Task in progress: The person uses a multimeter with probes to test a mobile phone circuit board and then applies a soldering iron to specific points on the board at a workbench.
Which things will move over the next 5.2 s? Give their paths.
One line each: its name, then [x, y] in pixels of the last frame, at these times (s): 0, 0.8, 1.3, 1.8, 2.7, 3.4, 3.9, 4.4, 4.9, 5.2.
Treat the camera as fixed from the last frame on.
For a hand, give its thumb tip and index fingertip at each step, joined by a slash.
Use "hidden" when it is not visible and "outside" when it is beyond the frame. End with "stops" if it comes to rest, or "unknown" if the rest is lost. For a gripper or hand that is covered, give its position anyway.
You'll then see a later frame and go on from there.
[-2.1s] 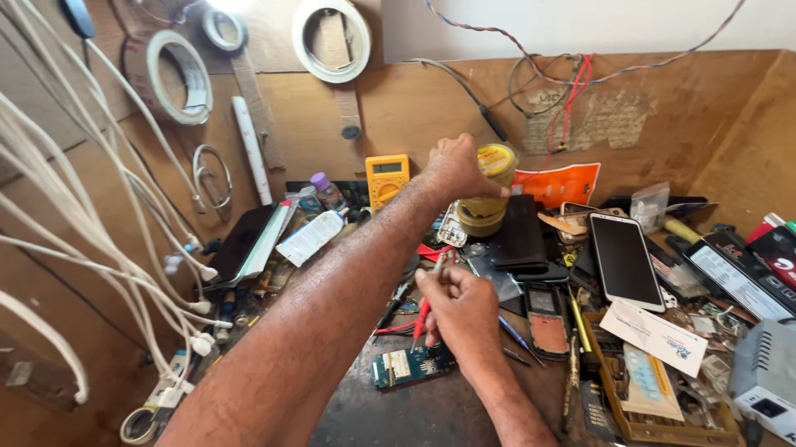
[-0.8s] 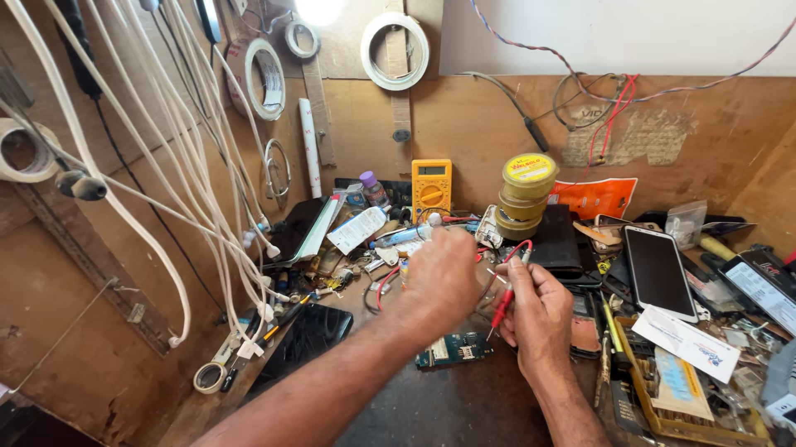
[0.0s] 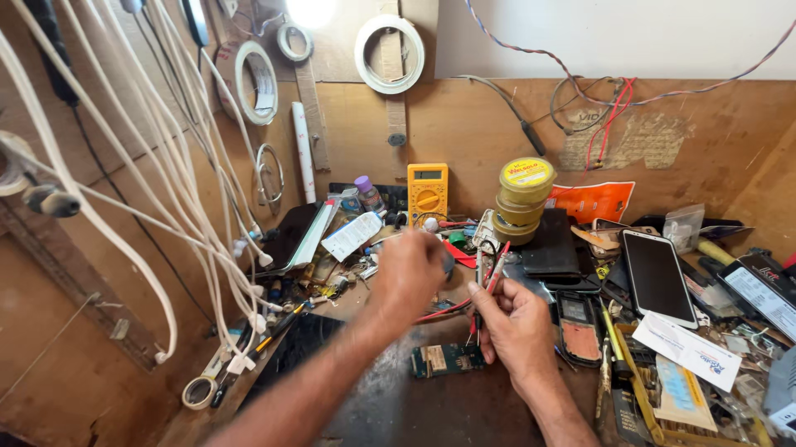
red multimeter probe: [493, 283] [491, 251] [495, 250] [494, 247] [500, 250] [502, 252] [504, 253] [495, 282] [516, 284] [513, 290]
black multimeter probe: [479, 278] [481, 249] [485, 248] [485, 244] [490, 250] [493, 250] [488, 261] [470, 293] [424, 291] [428, 289]
green phone circuit board: [448, 359] [448, 359] [448, 359] [448, 359] [448, 359] [448, 359] [448, 359] [448, 359] [448, 359] [468, 352]
yellow multimeter's dial: [427, 200] [427, 200] [435, 196] [437, 191] [440, 194] [443, 194] [437, 199] stops
left hand: [436, 256]/[440, 255] [424, 226]/[428, 221] [424, 197]/[428, 194] [443, 181]/[441, 181] [446, 197]/[433, 189] [450, 189]/[438, 192] [493, 276]/[477, 279] [469, 286]/[472, 284] [425, 299]/[421, 293] [425, 305]/[421, 299]
right hand: [474, 288]/[470, 300] [475, 260]/[483, 275] [480, 260]/[488, 275] [479, 256]/[488, 272] [484, 258]/[487, 270] [486, 259]/[488, 270] [485, 273]/[482, 286] [488, 303]/[479, 294] [504, 295]/[509, 310] [499, 300]/[501, 316]

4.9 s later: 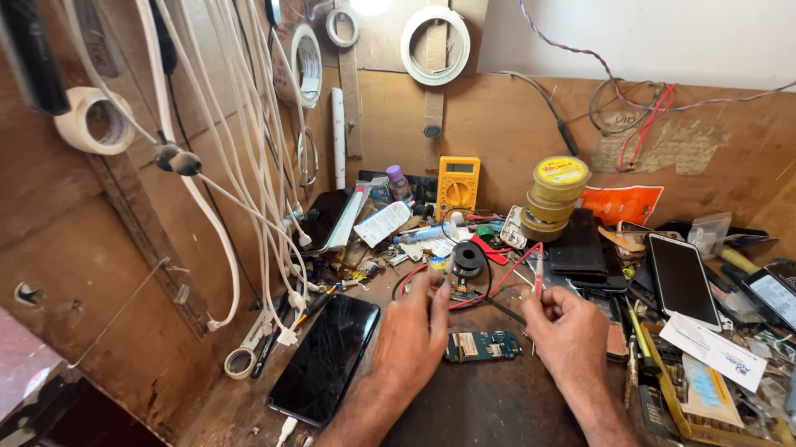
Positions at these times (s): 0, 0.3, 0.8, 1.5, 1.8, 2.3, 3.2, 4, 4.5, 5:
red multimeter probe: [539, 281] [535, 287] [530, 297] [536, 307] [534, 307] [535, 305] [537, 308] [538, 311] [532, 315] [525, 293]
black multimeter probe: [444, 281] [448, 279] [436, 284] [445, 285] [450, 287] [452, 285] [449, 289] [447, 291] [445, 291] [448, 253]
green phone circuit board: [481, 345] [479, 348] [478, 338] [478, 338] [478, 338] [478, 338] [478, 338] [478, 338] [478, 338] [470, 306]
left hand: [446, 289]/[441, 282] [444, 295]/[439, 289] [444, 288]/[438, 273] [463, 296]/[452, 287] [465, 299]/[458, 289] [472, 299]/[463, 289] [469, 303]/[456, 295] [467, 305]/[455, 296] [463, 305]/[449, 295] [458, 267]/[448, 261]
right hand: [525, 291]/[529, 307] [519, 296]/[520, 313] [514, 305]/[510, 296] [516, 317]/[518, 312] [515, 319]/[517, 314] [513, 315]/[515, 312] [515, 317]/[516, 313] [515, 319]/[516, 315] [506, 328]/[509, 323] [505, 299]/[506, 294]

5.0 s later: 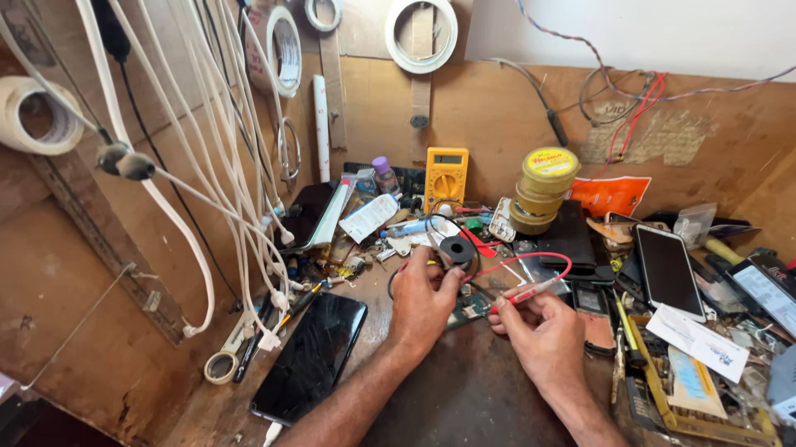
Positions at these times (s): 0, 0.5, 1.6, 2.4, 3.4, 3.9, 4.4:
red multimeter probe: [522, 296] [533, 273] [515, 286] stops
black multimeter probe: [444, 257] [421, 242] [435, 261] stops
left hand: [455, 272]/[444, 265] [443, 252]/[434, 248] [452, 268]/[442, 261] stops
right hand: [502, 303]/[503, 297] [515, 280]/[514, 270] [495, 298]/[497, 289] stops

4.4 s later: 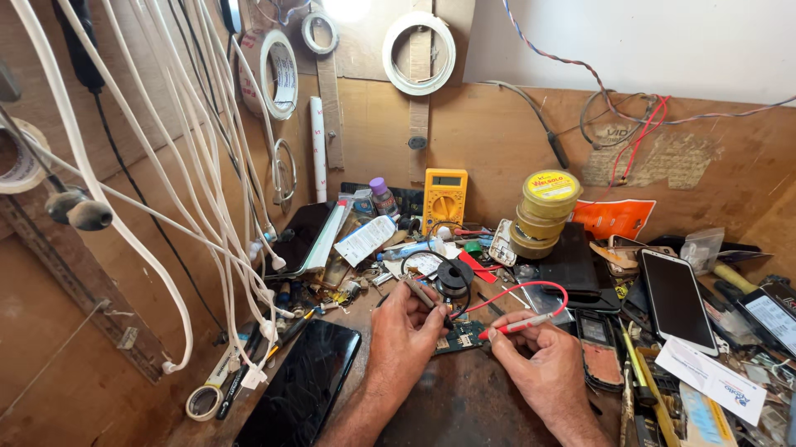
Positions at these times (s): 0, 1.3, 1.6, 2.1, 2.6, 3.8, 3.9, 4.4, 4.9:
red multimeter probe: [519, 325] [518, 328] [518, 327] [533, 305] [462, 297] [426, 294] [429, 298] [434, 304] [437, 307]
black multimeter probe: [427, 298] [427, 299] [426, 298] [445, 292] [499, 286] [527, 320] [526, 323] stops
left hand: [442, 307]/[434, 299] [444, 309]/[434, 301] [444, 308]/[435, 300] [460, 303]/[456, 282] [481, 327]/[492, 319] [442, 306]/[439, 297] [448, 313]/[443, 304] [451, 318]/[445, 313] [453, 323]/[447, 316]
right hand: [495, 335]/[495, 329] [493, 338]/[495, 331] [494, 338]/[496, 331] [518, 315]/[518, 300] [496, 322]/[491, 304] [508, 325]/[512, 316] [508, 328]/[511, 322] [501, 332]/[505, 326] [501, 334]/[506, 328]

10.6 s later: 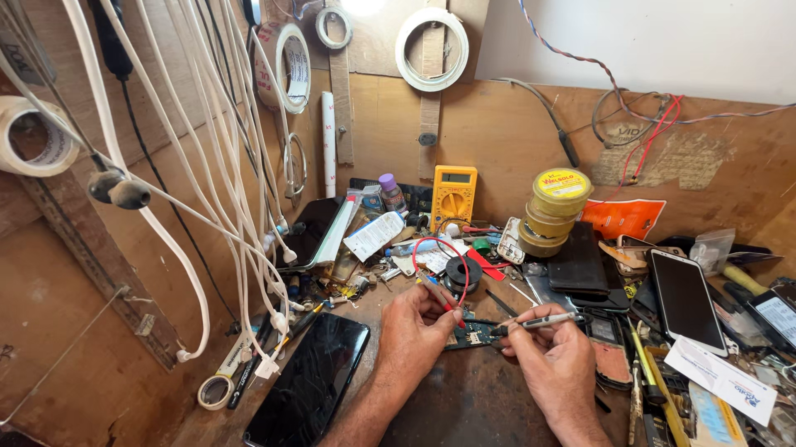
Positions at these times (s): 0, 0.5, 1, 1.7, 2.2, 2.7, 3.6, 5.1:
black multimeter probe: [536, 323] [537, 323] [536, 323] [532, 324] [532, 324] [532, 323] [533, 323] [518, 328]
right hand: [512, 326]/[518, 322] [511, 328]/[517, 323] [511, 328]/[517, 323] [507, 329]/[517, 318] [508, 328]/[516, 321] [506, 328]/[515, 320] [506, 329]/[514, 322] [496, 336]/[499, 332]

